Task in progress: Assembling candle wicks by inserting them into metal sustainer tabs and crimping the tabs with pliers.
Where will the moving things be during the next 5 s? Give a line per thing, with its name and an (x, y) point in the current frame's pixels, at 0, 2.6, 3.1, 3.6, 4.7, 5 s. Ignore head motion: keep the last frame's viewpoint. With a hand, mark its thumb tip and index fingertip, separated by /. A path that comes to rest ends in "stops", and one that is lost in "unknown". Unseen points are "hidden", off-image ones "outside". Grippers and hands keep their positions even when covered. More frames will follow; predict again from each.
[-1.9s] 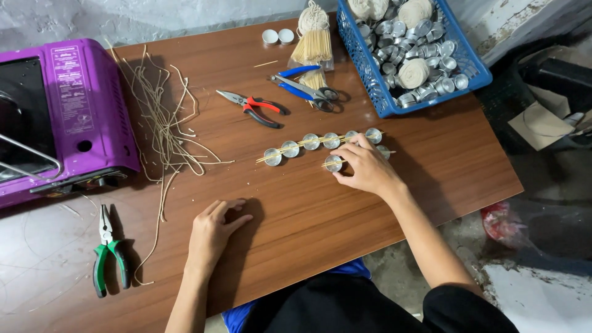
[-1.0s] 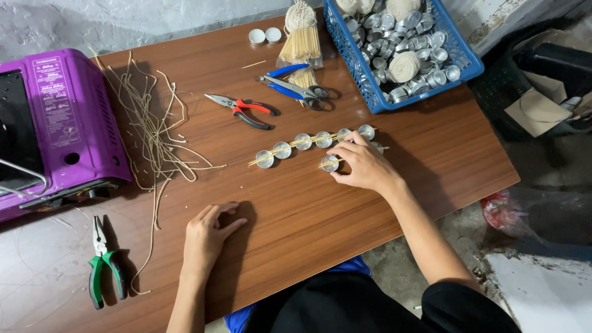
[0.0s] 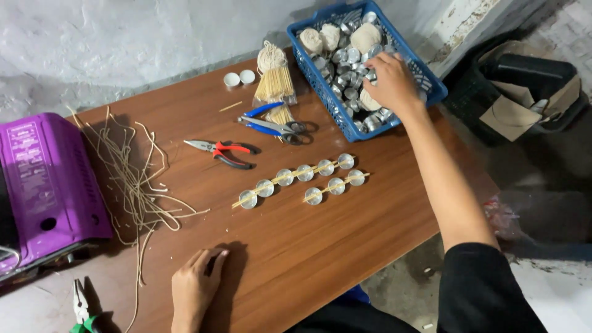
empty aluminium tealight cup: hidden (253, 238) (253, 242) (252, 239) (243, 246) (243, 246)
tangled waxed wick string: (134, 188) (134, 188) (134, 188) (134, 188) (134, 188) (141, 199)
right hand: (363, 79)/(365, 65) (259, 250)/(260, 251) (259, 252)/(257, 255) (259, 251)/(256, 248) (250, 258)/(247, 251) (256, 237)/(252, 233)

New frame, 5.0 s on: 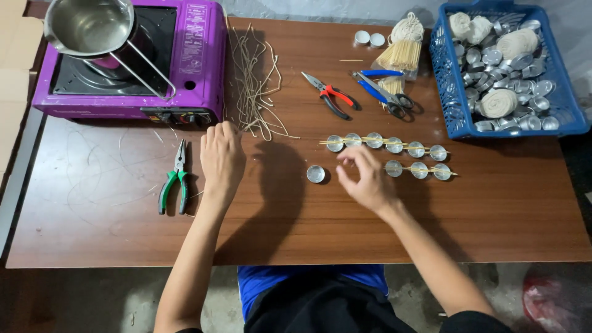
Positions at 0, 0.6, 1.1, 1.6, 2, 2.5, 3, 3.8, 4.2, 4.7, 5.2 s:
blue-handled cutters: (372, 81) (372, 81) (372, 81) (372, 81) (372, 81) (372, 81) (369, 79) (361, 68) (369, 62) (342, 88) (317, 100)
black-handled scissors: (391, 99) (391, 99) (386, 95) (374, 85) (388, 97) (385, 92) (384, 96) (381, 104) stops
tangled waxed wick string: (251, 100) (249, 95) (249, 93) (251, 91) (251, 91) (253, 88) (252, 87) (252, 84) (255, 85) (256, 82) (254, 87)
left hand: (243, 136)/(233, 135) (278, 120)/(277, 119) (288, 121)/(288, 120) (290, 123)/(289, 122) (291, 125)/(289, 124) (290, 124)/(288, 123) (285, 121)/(284, 121) (269, 108)/(267, 101) (277, 85)/(273, 80) (279, 81)/(276, 75) (280, 84)/(270, 82)
right hand: (339, 166)/(338, 159) (393, 106)/(394, 95) (396, 112)/(395, 99) (369, 105)/(370, 97) (348, 111)/(348, 100) (382, 107)/(387, 94) (383, 86)/(380, 77) (355, 75)/(366, 54) (359, 70)/(372, 53) (344, 76)/(333, 80) (311, 104)/(307, 96)

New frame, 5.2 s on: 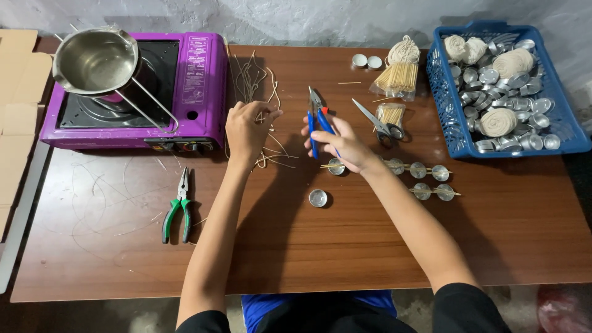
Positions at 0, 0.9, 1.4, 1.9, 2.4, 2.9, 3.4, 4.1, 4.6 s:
blue-handled cutters: (317, 128) (297, 125) (293, 126) (297, 122) (299, 120) (307, 139) (294, 139) stops
left hand: (280, 112)/(270, 110) (281, 131)/(271, 129) (280, 135)/(273, 132) (279, 135)/(274, 136) (277, 135)/(276, 135) (272, 134)/(276, 128) (273, 129)/(276, 126) (268, 128)/(271, 124) (269, 128)/(271, 126)
right hand: (311, 132)/(307, 123) (288, 134)/(290, 119) (281, 138)/(286, 118) (285, 127)/(292, 122) (289, 126)/(292, 119) (299, 139)/(305, 142) (289, 144)/(297, 143) (289, 144)/(293, 131) (285, 143)/(289, 137)

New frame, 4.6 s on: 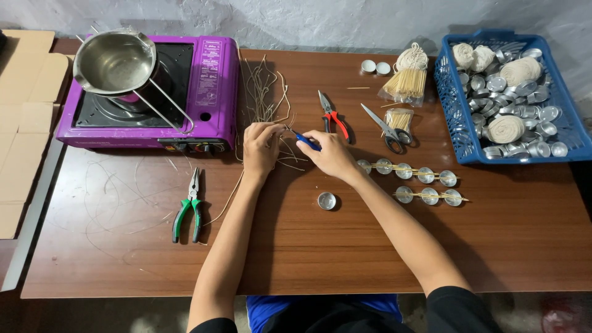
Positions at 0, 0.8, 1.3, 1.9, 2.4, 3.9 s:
blue-handled cutters: (304, 139) (302, 140) (302, 138) (317, 143) (334, 161) (353, 110)
left hand: (281, 129)/(283, 128) (283, 130)/(283, 130) (284, 130)/(284, 129) (276, 133)/(279, 122) (316, 153)/(317, 148) (296, 144)/(296, 139)
right hand: (297, 144)/(301, 139) (296, 145)/(300, 143) (299, 139)/(304, 145) (314, 146)/(317, 147) (331, 168)/(328, 160) (351, 181)/(349, 157)

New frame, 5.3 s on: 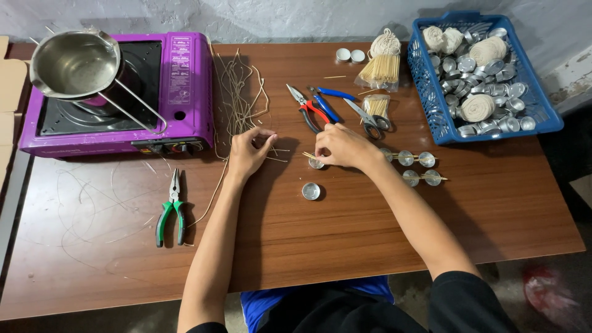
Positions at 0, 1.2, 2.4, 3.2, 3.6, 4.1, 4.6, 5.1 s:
black-handled scissors: (367, 119) (367, 119) (367, 119) (367, 119) (367, 119) (374, 113) (361, 97) (353, 96)
left hand: (275, 138)/(274, 134) (275, 138)/(274, 134) (280, 139)/(278, 133) (280, 184)/(278, 178) (287, 177)/(287, 172) stops
right hand: (319, 160)/(324, 159) (322, 161)/(321, 155) (346, 159)/(347, 150) (317, 206)/(317, 186) (383, 136)/(387, 128) (374, 131)/(386, 111) (374, 109)/(370, 86) (366, 125)/(363, 119)

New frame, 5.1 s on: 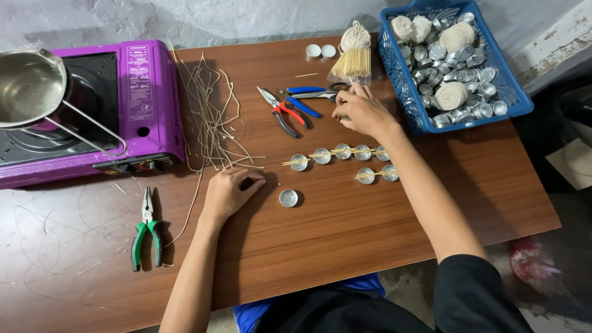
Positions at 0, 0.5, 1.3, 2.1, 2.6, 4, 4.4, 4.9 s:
pair of toothpicks: hidden (331, 124) (332, 122) (320, 133) (332, 127) (325, 130) (283, 174) (279, 178)
left hand: (264, 183)/(262, 179) (264, 183)/(261, 179) (263, 183)/(260, 179) (262, 181)/(259, 178) (262, 182)/(259, 178) (257, 169)/(256, 166) (274, 173)/(272, 167) (274, 173)/(274, 172)
right hand: (342, 123)/(339, 117) (334, 128)/(332, 120) (340, 114)/(342, 114) (328, 130)/(330, 128) (338, 125)/(339, 121) (331, 135)/(337, 132) (291, 183)/(291, 177) (282, 184)/(281, 177)

